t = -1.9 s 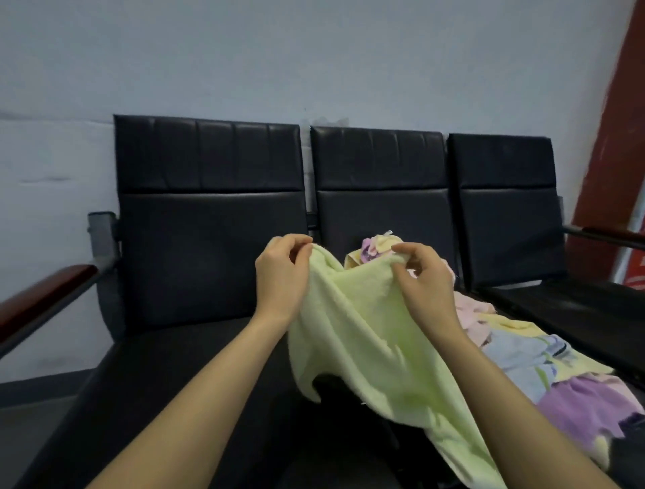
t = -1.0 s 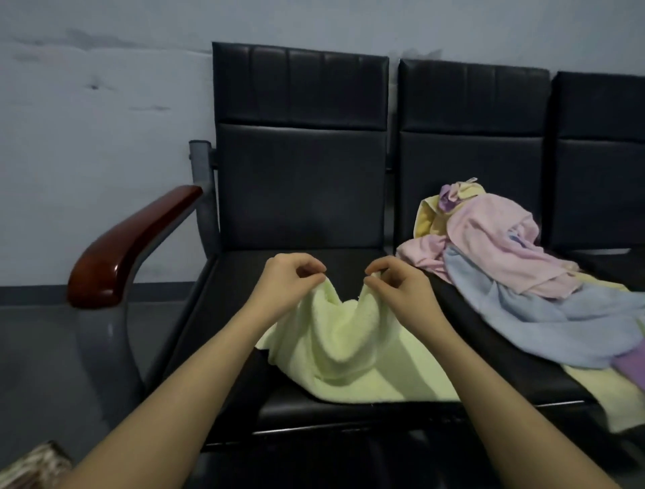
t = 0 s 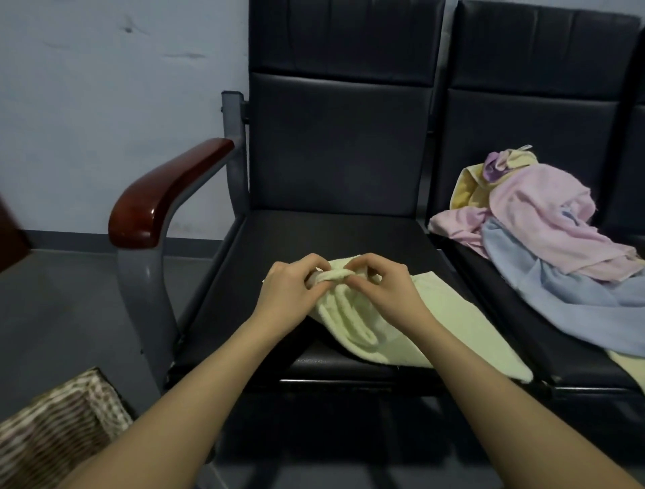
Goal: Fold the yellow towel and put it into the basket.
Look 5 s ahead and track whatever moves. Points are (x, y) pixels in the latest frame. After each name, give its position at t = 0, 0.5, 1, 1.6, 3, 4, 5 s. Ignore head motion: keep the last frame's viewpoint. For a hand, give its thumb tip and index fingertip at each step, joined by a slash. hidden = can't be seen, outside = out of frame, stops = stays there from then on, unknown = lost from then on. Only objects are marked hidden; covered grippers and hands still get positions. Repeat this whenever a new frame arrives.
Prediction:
pale yellow towel: (371, 328) (368, 311) (377, 304) (370, 244) (355, 294) (352, 265) (347, 294)
left hand: (337, 279)/(331, 272) (304, 255)/(308, 246) (301, 193)/(307, 175) (269, 12)/outside (245, 138)/(252, 149) (262, 238)/(260, 242) (306, 253)/(295, 253)
right hand: (344, 277)/(343, 272) (385, 271)/(380, 266) (409, 224)/(399, 197) (511, 21)/(505, 20) (489, 175)/(484, 173) (442, 252)/(435, 254) (386, 267)/(383, 267)

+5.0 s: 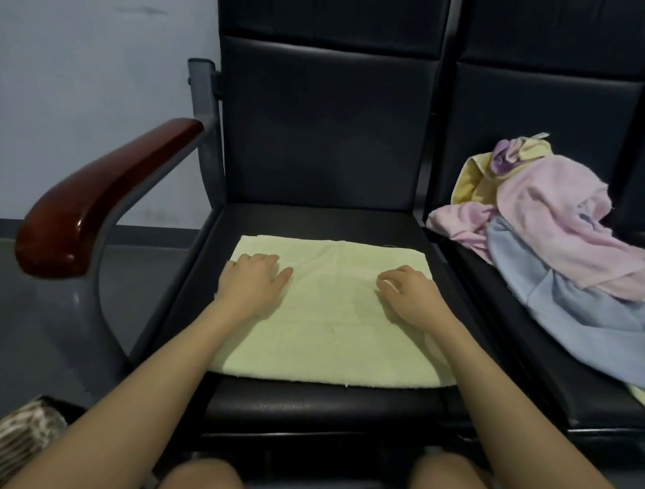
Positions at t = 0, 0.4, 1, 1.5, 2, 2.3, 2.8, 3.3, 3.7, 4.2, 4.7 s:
pale yellow towel: (335, 311) (338, 319) (338, 310) (329, 316) (327, 316) (331, 312) (339, 249) (367, 200) (371, 232) (364, 206) (355, 180)
left hand: (287, 265)/(275, 262) (271, 231)/(267, 224) (266, 215)/(270, 214) (245, 230)/(240, 220) (249, 234)/(248, 236) (247, 224)/(244, 217) (227, 116)/(229, 118) outside/(201, 3) (205, 36)/(210, 52) (231, 45)/(237, 59) (200, 98)/(206, 111)
right hand: (381, 280)/(376, 277) (418, 251)/(417, 247) (419, 236)/(411, 234) (414, 250)/(410, 248) (403, 251)/(406, 244) (413, 243)/(412, 242) (488, 161)/(476, 160) (631, 76)/(621, 61) (601, 99)/(589, 100) (534, 88)/(527, 89) (527, 138)/(524, 136)

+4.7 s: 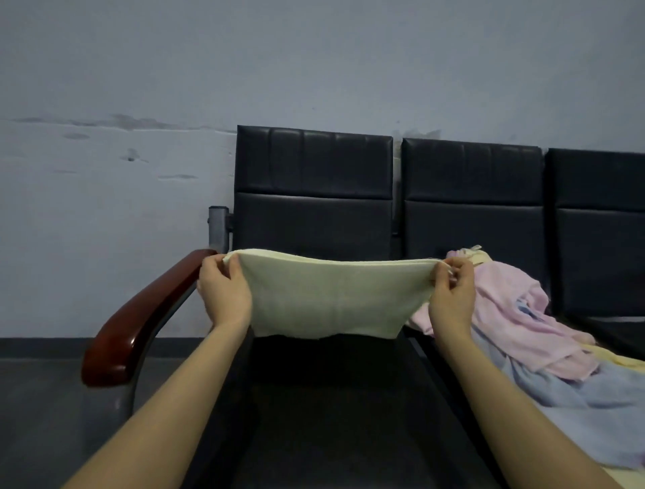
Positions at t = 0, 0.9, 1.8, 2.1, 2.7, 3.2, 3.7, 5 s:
pale yellow towel: (333, 297) (334, 394) (323, 395) (320, 425) (297, 432) (287, 433) (360, 438) (346, 416)
left hand: (230, 252)/(232, 258) (240, 339)/(239, 334) (301, 379)/(291, 360) (293, 411)/(283, 384) (228, 402)/(227, 386) (267, 366)/(266, 354) (359, 359)/(359, 352) (321, 386)/(320, 368)
right hand: (441, 265)/(439, 263) (415, 341)/(409, 338) (335, 380)/(334, 361) (332, 407)/(329, 385) (302, 418)/(295, 397) (301, 402)/(298, 391) (375, 395)/(367, 392) (368, 383)/(365, 369)

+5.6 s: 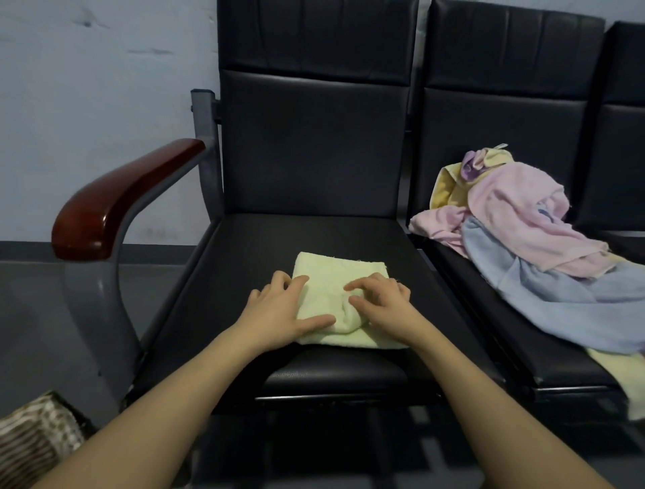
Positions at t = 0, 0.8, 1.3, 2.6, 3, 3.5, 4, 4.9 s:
pale yellow towel: (338, 298) (344, 313) (341, 309) (340, 274) (350, 280) (339, 297) (325, 306) (309, 306)
left hand: (333, 314)/(310, 273) (309, 345)/(297, 332) (312, 345)/(304, 308) (299, 238)/(284, 219) (343, 256)/(332, 260) (327, 281)/(330, 266) (299, 283)/(295, 270) (285, 260)/(290, 234)
right hand: (352, 293)/(342, 287) (378, 346)/(383, 342) (377, 336)/(381, 336) (382, 256)/(385, 250) (377, 259)/(378, 252) (354, 283)/(347, 279) (356, 303)/(362, 276) (340, 307)/(320, 293)

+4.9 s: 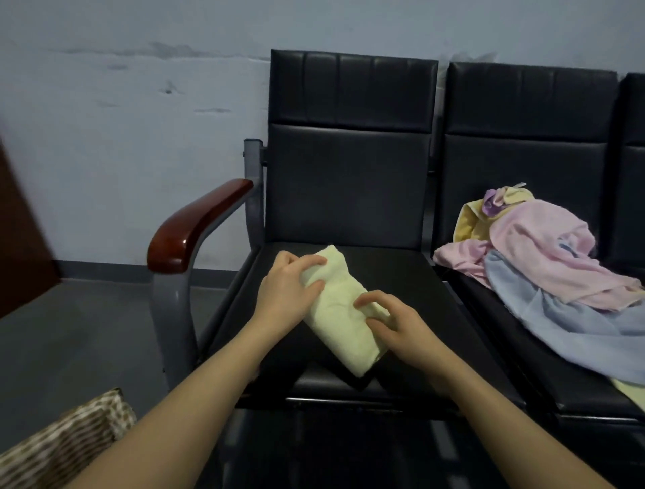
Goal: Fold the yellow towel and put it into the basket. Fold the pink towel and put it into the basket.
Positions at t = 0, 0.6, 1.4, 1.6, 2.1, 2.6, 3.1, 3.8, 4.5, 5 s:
pale yellow towel: (343, 313) (35, 345) outside outside outside outside hidden hidden hidden hidden
pink towel: (546, 253) (546, 253) (546, 253) (546, 253) (546, 253) (546, 253) (546, 253) (546, 253) (555, 243) (538, 302)
left hand: (322, 278)/(326, 257) (61, 301)/(40, 270) outside outside outside outside (219, 291)/(223, 269) (521, 265)/(521, 256) (539, 259)/(540, 264) (518, 272)/(509, 285)
right hand: (367, 321)/(351, 306) (131, 333)/(106, 320) outside outside outside (17, 458)/(17, 449) (271, 279)/(267, 272) (554, 282)/(558, 272) (570, 264)/(561, 268) (569, 278)/(569, 276)

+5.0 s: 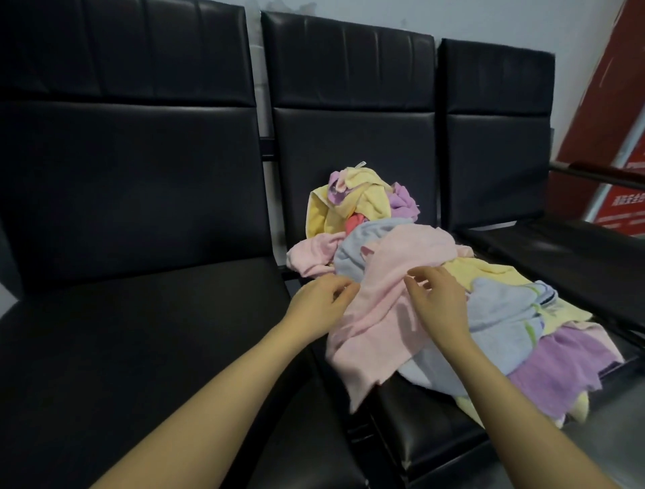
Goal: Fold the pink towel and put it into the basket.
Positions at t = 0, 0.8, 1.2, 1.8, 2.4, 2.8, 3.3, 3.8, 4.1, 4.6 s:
pink towel: (388, 302) (380, 299) (303, 306) (190, 453) (240, 399) (150, 397) (168, 386) (164, 390) (132, 402) (85, 432)
left hand: (354, 285)/(349, 301) (362, 241)/(364, 237) (258, 244)/(264, 235) (13, 377)/(30, 372) (171, 409)/(184, 380) (92, 386)/(111, 380) (142, 339)/(147, 321) (138, 345)/(144, 327) (105, 326)/(112, 322) (42, 359)/(52, 339)
right hand: (408, 278)/(409, 274) (406, 249)/(400, 253) (324, 248)/(315, 244) (152, 408)/(140, 397) (221, 401)/(223, 361) (149, 372)/(143, 364) (183, 374)/(173, 386) (168, 343)/(193, 336) (184, 329)/(174, 307) (181, 332)/(165, 292)

